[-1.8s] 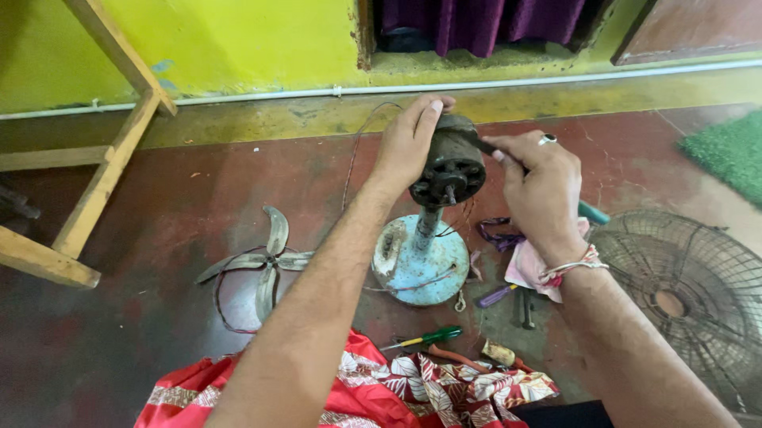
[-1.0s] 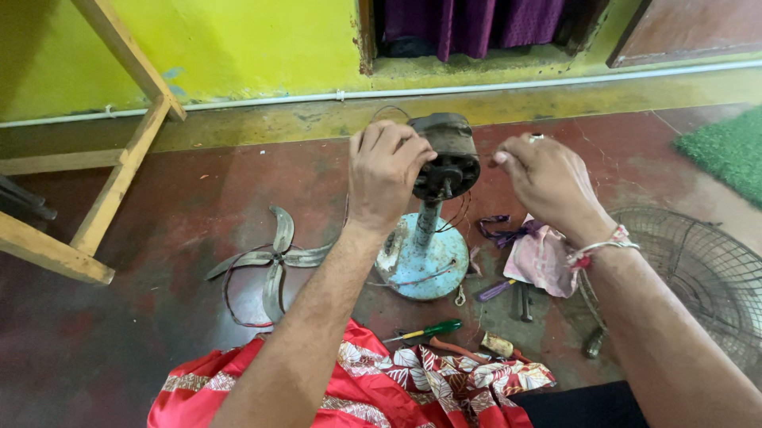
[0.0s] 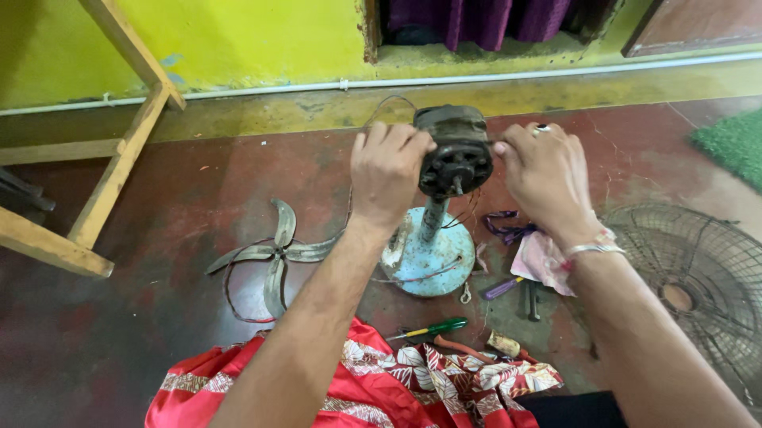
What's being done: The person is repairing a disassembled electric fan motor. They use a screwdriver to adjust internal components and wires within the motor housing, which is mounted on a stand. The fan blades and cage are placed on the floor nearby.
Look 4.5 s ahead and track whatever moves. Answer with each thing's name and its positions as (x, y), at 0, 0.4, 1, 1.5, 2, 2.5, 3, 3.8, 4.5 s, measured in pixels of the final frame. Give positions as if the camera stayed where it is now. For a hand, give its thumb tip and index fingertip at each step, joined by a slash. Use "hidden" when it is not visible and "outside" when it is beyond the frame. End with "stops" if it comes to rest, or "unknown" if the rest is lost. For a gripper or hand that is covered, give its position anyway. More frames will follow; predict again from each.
fan motor on blue stand: (451, 176) (454, 173) (451, 173) (449, 173) (448, 173) (449, 168) (447, 168) (445, 161) (450, 154)
thin blade tool with teal handle: (486, 143) (492, 148) (491, 144) (491, 139) (494, 136) (499, 137) (480, 126) (529, 155) (552, 150)
left hand: (428, 146)/(426, 144) (440, 136)/(437, 128) (449, 170)/(406, 75) (445, 171)/(397, 87) (449, 171)/(394, 94) (454, 170)/(390, 95) (450, 167)/(374, 105) (460, 173)/(410, 122) (462, 167)/(411, 123)
right hand: (499, 145)/(507, 151) (502, 149)/(511, 154) (502, 151)/(507, 150) (502, 144)/(510, 146) (506, 138)/(515, 139) (509, 141)/(520, 138) (490, 132)/(500, 125) (548, 168)/(549, 162) (555, 154)/(569, 159)

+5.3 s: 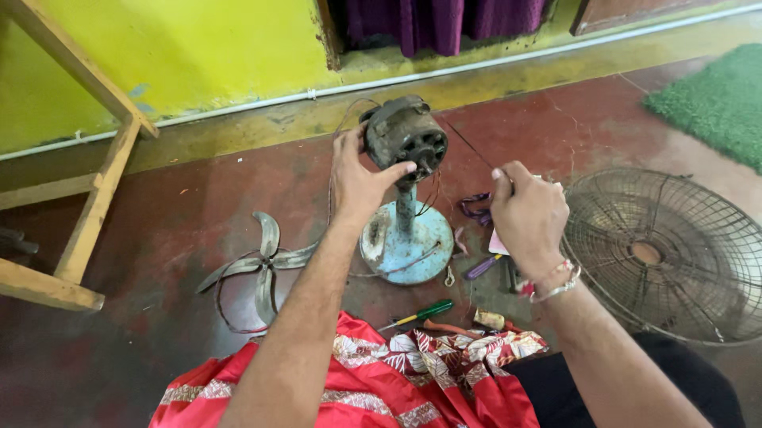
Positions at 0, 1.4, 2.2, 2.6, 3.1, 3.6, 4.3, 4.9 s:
thin blade tool with teal handle: (487, 165) (424, 174) (416, 179) (416, 179) (416, 171) (415, 170) (414, 171) (412, 176)
left hand: (411, 168)/(365, 126) (415, 189)/(361, 126) (411, 188)/(362, 125) (411, 185)/(365, 127) (412, 185)/(367, 126) (409, 185)/(364, 127) stops
right hand: (496, 171)/(503, 176) (432, 177)/(446, 184) (423, 181)/(428, 187) (425, 181)/(426, 192) (427, 175)/(436, 191) (426, 177)/(437, 193) (420, 177)/(430, 202) (421, 180)/(430, 205)

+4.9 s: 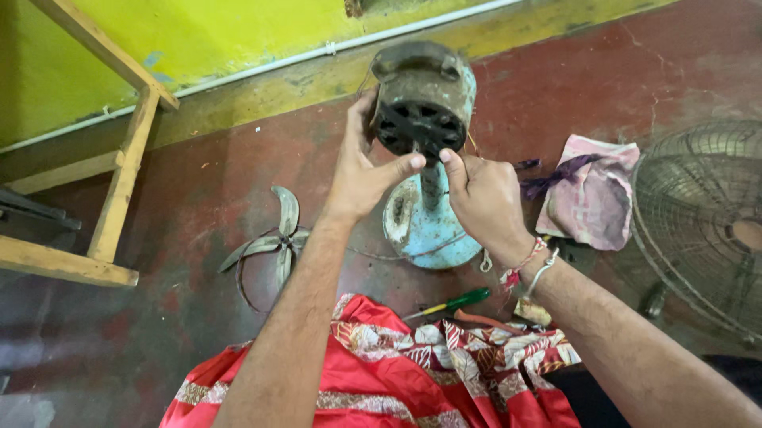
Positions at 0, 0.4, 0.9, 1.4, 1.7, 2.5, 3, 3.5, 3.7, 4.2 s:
thin blade tool with teal handle: (436, 147) (435, 153) (455, 141) (454, 141) (453, 141) (452, 148) (455, 167) (468, 155) (451, 158) (442, 160)
left hand: (424, 162)/(378, 88) (423, 163)/(379, 88) (419, 160)/(369, 134) (422, 144)/(407, 157) (405, 138)/(412, 167) (416, 144)/(407, 160) (412, 151)/(401, 153) (412, 140)/(406, 162) (409, 138)/(414, 157) (412, 141)/(416, 155)
right hand: (445, 153)/(459, 182) (444, 158)/(455, 187) (470, 146)/(478, 171) (470, 145)/(478, 170) (468, 146)/(475, 170) (466, 154)/(473, 172) (475, 182)/(475, 173) (486, 176)/(472, 147) (465, 179)/(464, 162) (450, 168)/(442, 183)

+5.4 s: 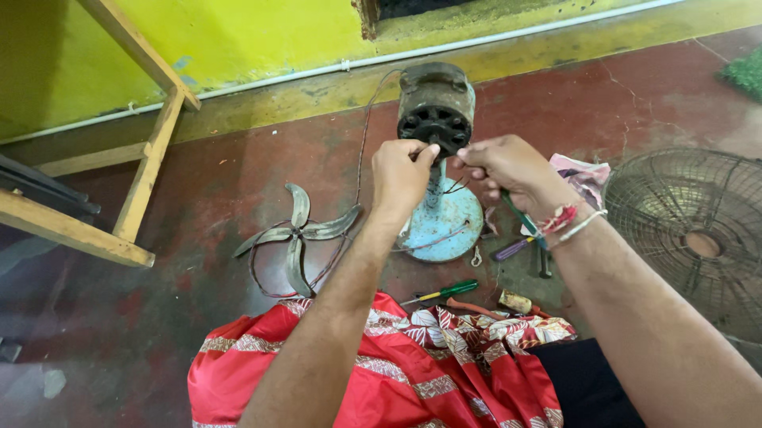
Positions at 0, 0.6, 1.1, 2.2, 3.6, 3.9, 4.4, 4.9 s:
thin blade tool with teal handle: (467, 164) (455, 149) (447, 145) (449, 144) (449, 147) (456, 148) (487, 159) (490, 158)
left hand: (436, 148)/(428, 150) (439, 150)/(432, 160) (433, 150)/(431, 156) (439, 147)/(435, 155) (436, 148)/(431, 150) (437, 147)/(426, 160) (436, 153)/(429, 162) (437, 158)/(432, 167)
right hand: (461, 154)/(455, 168) (462, 150)/(461, 138) (455, 148)/(456, 149) (456, 144)/(458, 141) (457, 151)/(454, 146) (460, 152)/(462, 144) (460, 153)/(452, 137) (463, 159)/(454, 138)

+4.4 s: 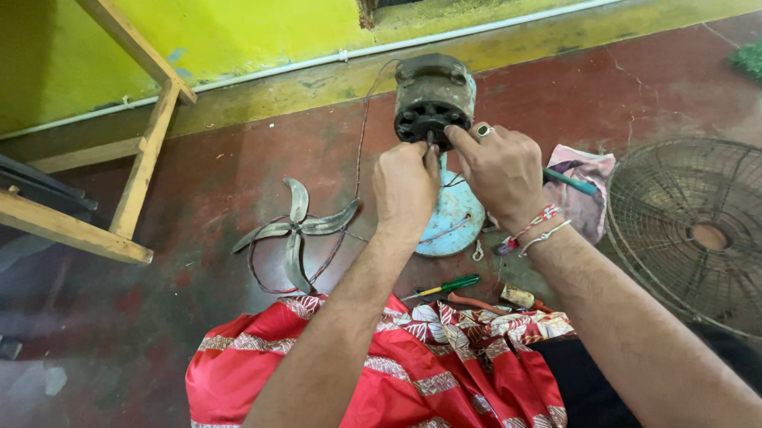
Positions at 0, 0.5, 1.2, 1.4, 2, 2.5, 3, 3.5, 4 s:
thin blade tool with teal handle: (488, 153) (491, 152) (495, 146) (495, 147) (502, 127) (499, 144) (502, 141) (509, 126) (512, 110)
right hand: (460, 147)/(451, 130) (463, 153)/(454, 132) (458, 134)/(461, 132) (463, 147)/(459, 137) (452, 130)/(456, 126) (467, 152)/(465, 141) (456, 139)/(468, 133) (459, 137)/(459, 133) (456, 125)/(462, 122)

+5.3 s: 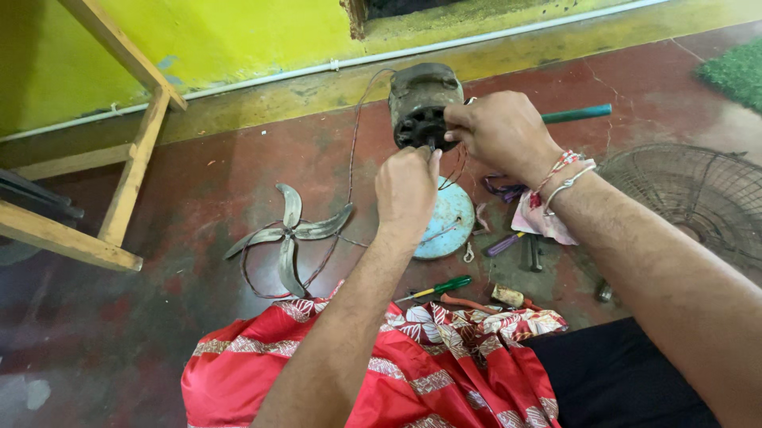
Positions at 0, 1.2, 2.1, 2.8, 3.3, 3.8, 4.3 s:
fan motor on blue stand: (425, 127) (432, 129) (438, 121) stops
thin blade tool with teal handle: (500, 124) (468, 153) (475, 163) (484, 168) (488, 174) (479, 156) (484, 172)
left hand: (440, 152)/(428, 163) (421, 138)/(421, 148) (441, 139)/(426, 148) (443, 137)/(432, 145) (443, 144)/(435, 153) stops
right hand: (447, 135)/(459, 125) (473, 155)/(476, 160) (467, 149)/(470, 154) (462, 151)/(469, 147) (453, 155)/(457, 142) (457, 141)/(461, 138) (455, 145)/(460, 145)

